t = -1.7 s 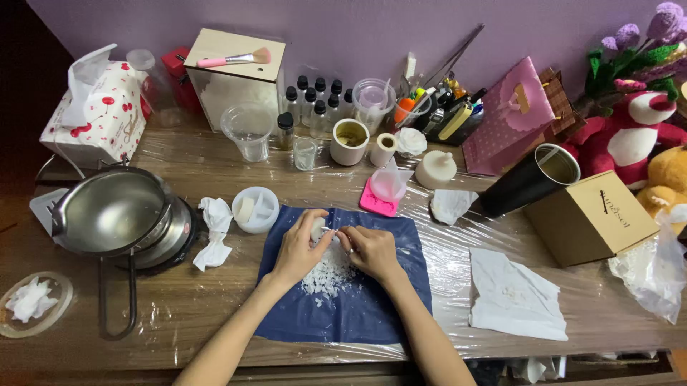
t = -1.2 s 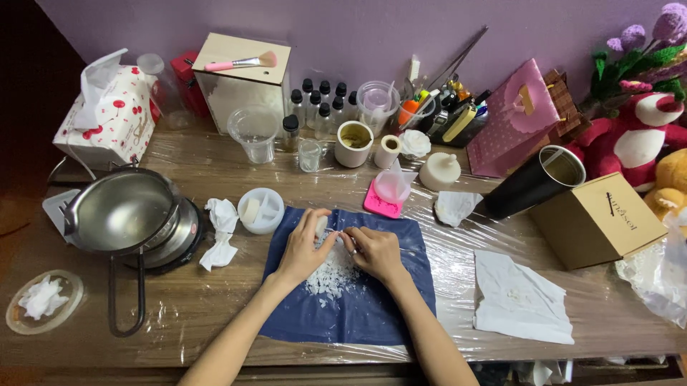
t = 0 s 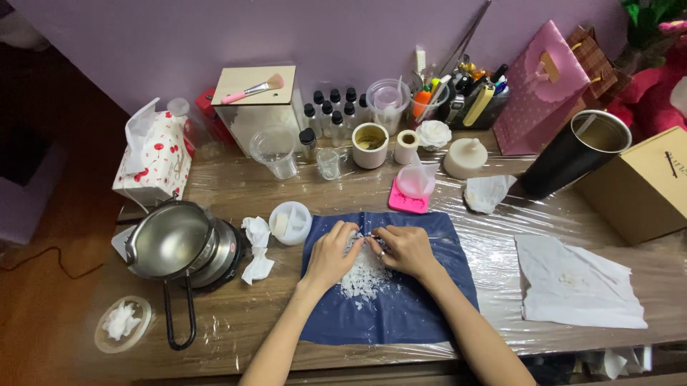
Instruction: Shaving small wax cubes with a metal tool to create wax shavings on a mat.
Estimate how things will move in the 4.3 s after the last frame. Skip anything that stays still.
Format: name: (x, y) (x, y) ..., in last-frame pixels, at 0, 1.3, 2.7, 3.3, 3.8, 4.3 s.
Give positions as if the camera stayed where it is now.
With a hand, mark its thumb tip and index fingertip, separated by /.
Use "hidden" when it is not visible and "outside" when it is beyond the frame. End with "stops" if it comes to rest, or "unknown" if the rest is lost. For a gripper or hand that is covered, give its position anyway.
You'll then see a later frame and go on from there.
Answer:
small white wax block: (351, 240) (339, 227) (351, 240) (348, 250) (348, 236) (348, 243)
left hand: (363, 240)/(358, 230) (361, 242)/(342, 215) (366, 249)/(357, 234) (366, 242)/(358, 248) (364, 248)/(352, 230) (367, 243)/(359, 237)
right hand: (373, 241)/(376, 237) (363, 241)/(363, 244) (373, 246)/(375, 250) stops

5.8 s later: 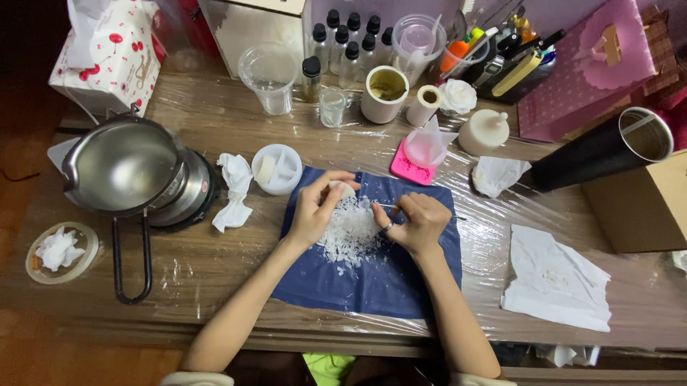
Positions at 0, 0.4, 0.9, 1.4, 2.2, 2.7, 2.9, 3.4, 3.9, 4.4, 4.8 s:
small white wax block: (340, 189) (340, 187) (347, 193) (353, 202) (351, 209) (345, 206) (343, 203) (345, 194) (345, 202) stops
thin metal carving tool: (389, 206) (387, 208) (370, 206) (367, 209) (359, 217) (364, 205) (364, 204) (362, 204) (358, 211) (356, 211) (356, 205)
left hand: (342, 184)/(355, 178) (344, 187)/(356, 175) (366, 212)/(358, 182) (369, 209)/(370, 188) (364, 215)/(370, 201) (365, 205)/(366, 200) (365, 206)/(362, 193) (357, 205)/(358, 167) (362, 212)/(357, 191) (362, 212)/(356, 194) (360, 206)/(348, 200)
right hand: (376, 204)/(400, 217) (369, 211)/(399, 219) (373, 201)/(381, 217) (369, 208)/(371, 218) (368, 216)/(368, 225) (370, 210)/(367, 214) (376, 207)/(369, 210) (372, 206)/(366, 210) (366, 214)/(364, 222) (366, 213)/(367, 222) (365, 211)/(360, 216)

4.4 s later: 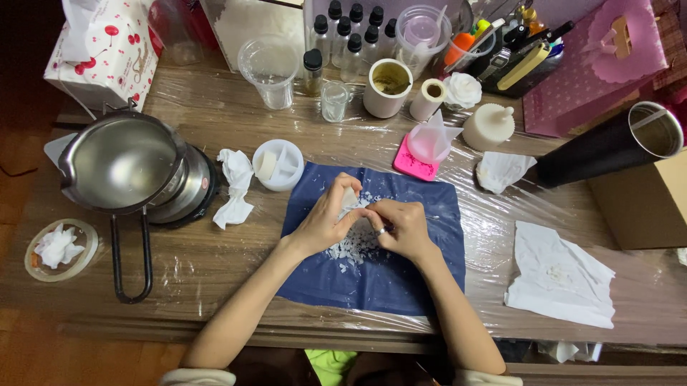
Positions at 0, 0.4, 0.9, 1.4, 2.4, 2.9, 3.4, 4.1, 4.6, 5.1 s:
left hand: (365, 209)/(358, 191) (363, 203)/(351, 196) (357, 199)/(350, 195) (362, 204)/(353, 193) (362, 206)/(353, 190) (363, 205)/(355, 190) (363, 206)/(353, 190) (364, 203)/(347, 199) stops

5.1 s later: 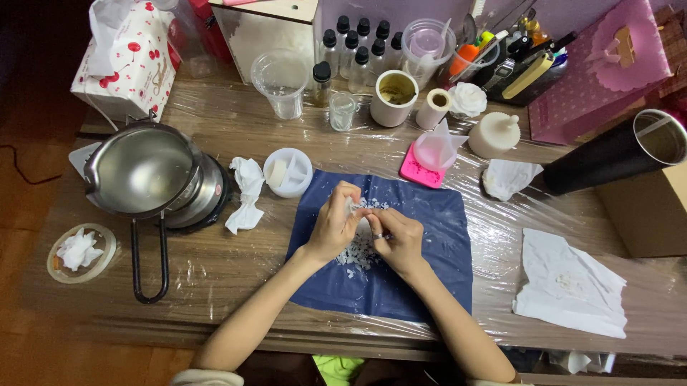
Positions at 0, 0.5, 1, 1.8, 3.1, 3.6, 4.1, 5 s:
small white wax block: (350, 207) (349, 201) (351, 205) (348, 200) (341, 195) (348, 210) (348, 189) (353, 201)
thin metal carving tool: (361, 208) (363, 206) (362, 207) (364, 208) (370, 210) (373, 206) (379, 204) (403, 211)
left hand: (368, 207)/(355, 204) (365, 205)/(355, 194) (368, 208)/(356, 202) (365, 208)/(354, 192) (350, 197)/(347, 190) (369, 215)/(370, 205) (349, 187)/(363, 182) (359, 191)/(368, 199)
right hand: (370, 215)/(365, 217) (369, 216)/(368, 217) (372, 215)/(369, 218) (369, 216)/(368, 217) (371, 213)/(368, 214) (382, 209)/(377, 211) (380, 207)/(383, 212) (389, 203)/(411, 224)

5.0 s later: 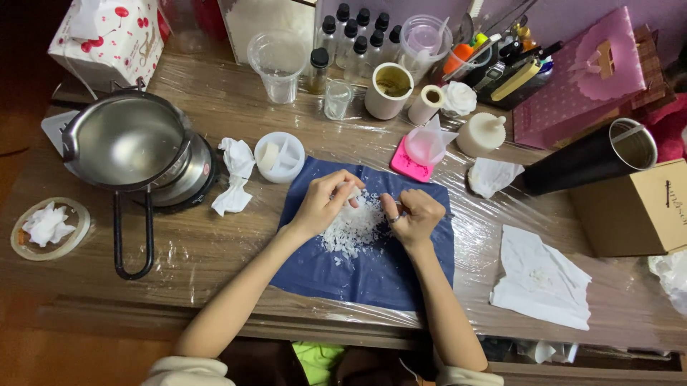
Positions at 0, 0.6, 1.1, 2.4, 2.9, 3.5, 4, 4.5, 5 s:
small white wax block: (348, 191) (336, 195) (334, 193) (341, 186) (335, 165) (333, 168) (342, 176) (342, 181) (342, 191)
thin metal carving tool: (395, 204) (382, 200) (414, 166) (417, 177) (365, 179) (364, 184) (367, 183) (368, 188) (365, 192)
left hand: (354, 181)/(363, 190) (360, 190)/(358, 196) (361, 194)/(356, 192) (339, 171)/(352, 180) (335, 174)/(336, 148) (348, 177)/(328, 163) (361, 189)/(339, 163) (362, 188)/(361, 165) (366, 202)/(355, 182)
right hand: (383, 195)/(402, 217) (372, 195)/(379, 207) (410, 176)/(411, 166) (414, 171)/(397, 177) (374, 199)/(368, 184) (378, 199)/(369, 188) (379, 193)/(370, 187) (378, 193)/(371, 188) (375, 196)/(369, 194)

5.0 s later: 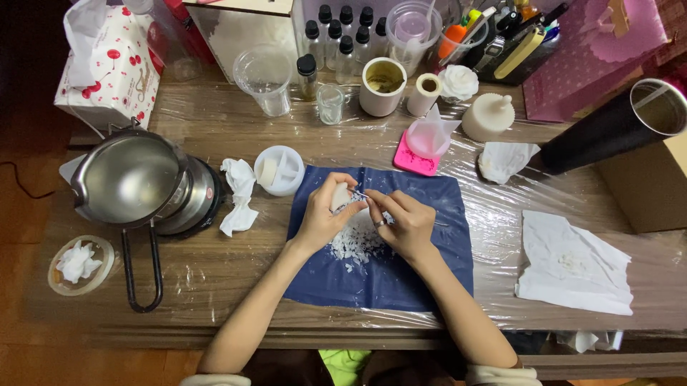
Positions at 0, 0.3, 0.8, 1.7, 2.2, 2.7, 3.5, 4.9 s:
thin metal carving tool: (363, 195) (357, 198) (351, 200) (351, 209) (356, 215) (355, 199) (348, 209) (359, 215)
left hand: (366, 205)/(353, 185) (364, 199)/(351, 192) (354, 194)/(344, 195) (350, 202)/(347, 200) (354, 208)/(351, 203) (359, 198)/(343, 193) (352, 201)/(344, 201) (355, 207)/(354, 203)
right hand: (373, 199)/(367, 198) (370, 205)/(363, 203) (362, 206)/(356, 206) (362, 214)/(358, 214) (364, 218)/(362, 219) (370, 204)/(362, 203) (360, 214)/(354, 216) (370, 220)/(365, 218)

